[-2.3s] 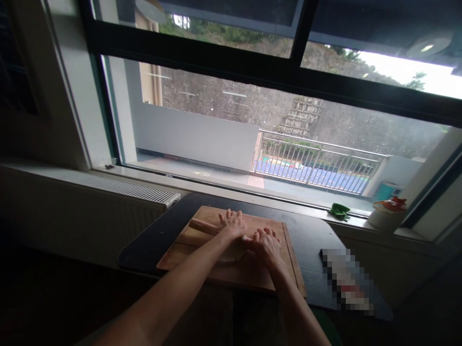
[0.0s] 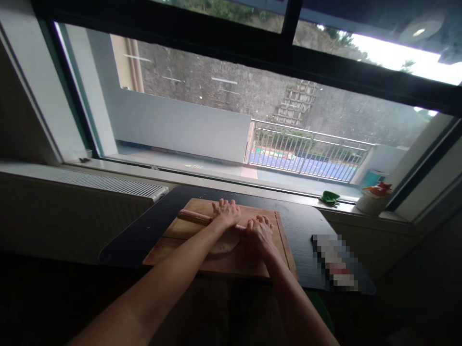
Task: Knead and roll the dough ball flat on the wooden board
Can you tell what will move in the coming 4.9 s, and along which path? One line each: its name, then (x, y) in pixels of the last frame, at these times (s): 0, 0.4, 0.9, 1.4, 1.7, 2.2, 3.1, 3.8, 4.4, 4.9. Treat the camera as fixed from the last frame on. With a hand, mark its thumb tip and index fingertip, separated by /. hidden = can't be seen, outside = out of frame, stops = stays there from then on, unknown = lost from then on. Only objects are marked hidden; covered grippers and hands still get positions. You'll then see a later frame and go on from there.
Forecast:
wooden rolling pin: (222, 225) (222, 225) (223, 222) (221, 225) (221, 231) (221, 229) (219, 232) (218, 232) (216, 233) (219, 228)
left hand: (238, 206)/(234, 207) (240, 209)/(235, 208) (240, 198)/(237, 200) (241, 211)/(236, 209) (241, 225)/(237, 222) unknown

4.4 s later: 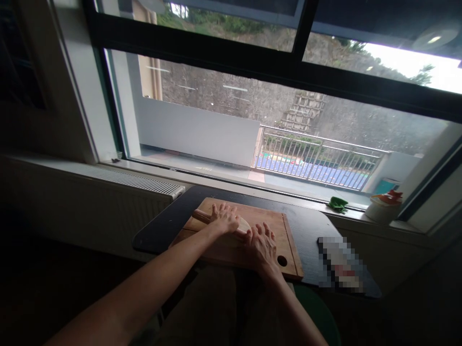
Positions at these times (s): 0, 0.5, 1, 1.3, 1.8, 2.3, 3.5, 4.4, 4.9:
left hand: (239, 216)/(236, 209) (244, 213)/(240, 207) (243, 207)/(238, 205) (240, 217)/(235, 208) (233, 221)/(232, 211) (242, 213)/(238, 205) (243, 211)/(237, 207) (243, 207)/(236, 207) (242, 207)/(236, 206)

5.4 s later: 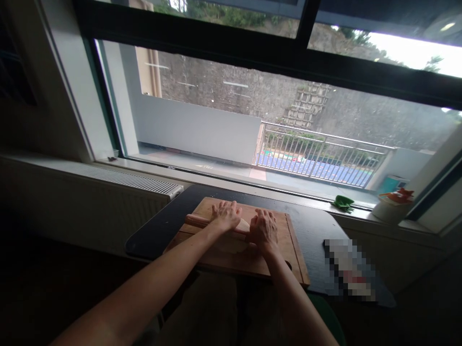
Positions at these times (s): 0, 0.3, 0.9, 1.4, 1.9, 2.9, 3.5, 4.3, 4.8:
wooden rolling pin: (227, 230) (225, 227) (224, 232) (226, 222) (226, 222) (227, 218) stops
left hand: (241, 208)/(236, 206) (242, 204)/(238, 203) (244, 221)/(245, 212) (240, 202)/(238, 203) (239, 203)/(238, 205) (236, 203)/(232, 202) (239, 201)/(233, 200) (238, 206)/(232, 202) (238, 198)/(232, 200)
right hand: (257, 217)/(256, 212) (256, 206)/(255, 202) (257, 219)/(258, 210) (254, 204)/(254, 203) (251, 206)/(251, 204) (249, 205)/(251, 201) (251, 206)/(252, 205) (249, 211)/(251, 212) (247, 210)/(248, 210)

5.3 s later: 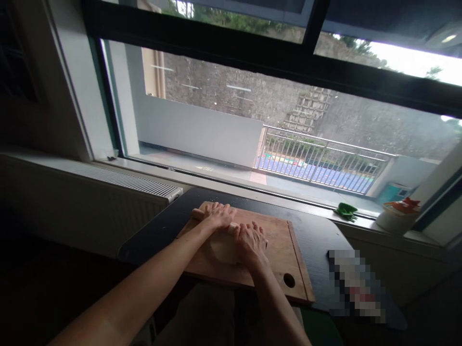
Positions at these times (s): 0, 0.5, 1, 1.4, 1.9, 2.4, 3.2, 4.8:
wooden rolling pin: (225, 230) (225, 228) (222, 234) (220, 236) (223, 234) (216, 241) (216, 240) (204, 247)
right hand: (240, 228)/(241, 229) (237, 247)/(237, 232) (237, 258)/(233, 238) (234, 265)/(229, 243) (237, 260)/(231, 244) (232, 268)/(226, 249) (232, 270)/(227, 248) (216, 267)/(216, 257)

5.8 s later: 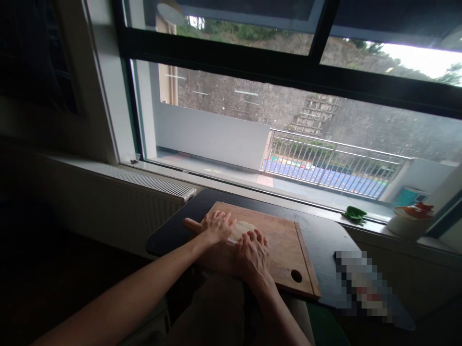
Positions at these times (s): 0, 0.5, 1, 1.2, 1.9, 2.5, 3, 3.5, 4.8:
right hand: (244, 241)/(242, 241) (246, 233)/(245, 234) (248, 230)/(248, 227) (247, 237)/(247, 231) (249, 232)/(248, 231) (248, 237)/(247, 233) (244, 245)/(243, 237) (251, 225)/(251, 219) (249, 242)/(246, 237)

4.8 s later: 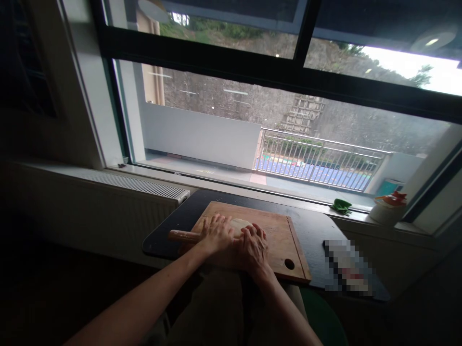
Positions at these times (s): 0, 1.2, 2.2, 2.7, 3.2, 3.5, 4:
wooden rolling pin: (215, 240) (219, 235) (222, 232) (223, 229) (235, 230) (255, 246) (250, 237)
left hand: (233, 228)/(231, 218) (236, 216)/(233, 210) (231, 211)/(230, 210) (234, 210)/(232, 208) (220, 208)/(222, 207) (225, 220)/(228, 223) (233, 212)/(231, 217)
right hand: (244, 236)/(242, 232) (247, 232)/(245, 236) (251, 233)/(249, 237) (250, 225)/(249, 231) (259, 222)/(260, 234) (295, 233)/(296, 248) (278, 231)/(278, 241)

